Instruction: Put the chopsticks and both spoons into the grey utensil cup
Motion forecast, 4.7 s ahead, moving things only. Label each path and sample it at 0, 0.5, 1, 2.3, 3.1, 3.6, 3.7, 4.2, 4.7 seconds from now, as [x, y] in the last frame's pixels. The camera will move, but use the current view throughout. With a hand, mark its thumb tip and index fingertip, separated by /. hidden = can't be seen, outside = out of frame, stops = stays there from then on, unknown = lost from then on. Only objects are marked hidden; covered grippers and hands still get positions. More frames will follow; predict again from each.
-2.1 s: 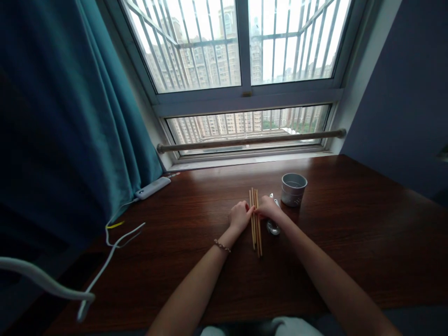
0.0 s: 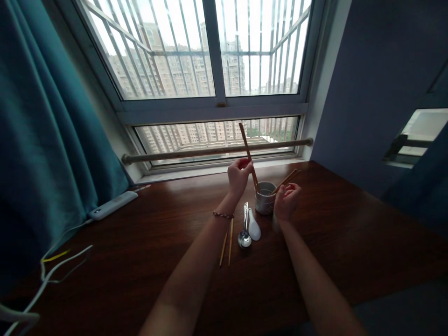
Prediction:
pair of wooden chopsticks: [249, 159] [261, 160] [283, 181] stops
pair of wooden chopsticks: [227, 240] [227, 240] hidden [273, 177] stops
left hand: [252, 163]/[250, 162] [262, 166]/[261, 165] [259, 181]/[258, 175] [203, 214]/[203, 213] [196, 240]/[195, 242] [199, 242]/[198, 244] stops
right hand: [283, 187]/[289, 185] [223, 226]/[222, 224] unknown

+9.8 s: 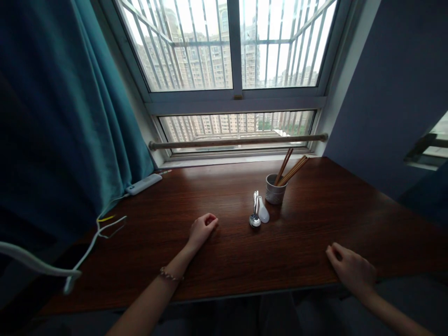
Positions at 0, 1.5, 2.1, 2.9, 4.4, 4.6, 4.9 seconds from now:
left hand: [217, 219]/[216, 222] [217, 219]/[216, 222] [219, 216]/[218, 220] [261, 224]/[259, 232] [258, 211]/[256, 220] stops
right hand: [330, 248]/[335, 258] [329, 250]/[335, 259] [317, 246]/[320, 251] [262, 204]/[263, 205] stops

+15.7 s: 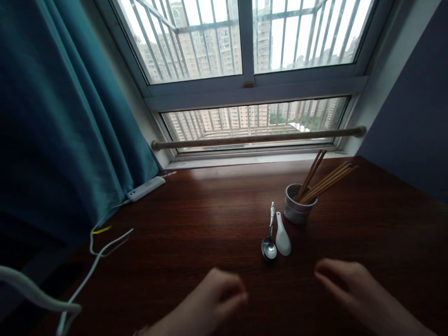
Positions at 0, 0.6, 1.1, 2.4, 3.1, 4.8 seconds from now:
wide metal spoon: [269, 237] [267, 232] [278, 165] hidden hidden hidden
slim metal spoon: [272, 231] [272, 231] [272, 231] [272, 231] [266, 231] [287, 181]
white ceramic soup spoon: [282, 236] [278, 235] [281, 236] [307, 191] [292, 187] [299, 185]
left hand: [248, 288]/[244, 295] [273, 220]/[264, 223] [277, 153]/[270, 160] [271, 201]/[263, 204] [267, 220]/[265, 223] [263, 222]/[262, 220]

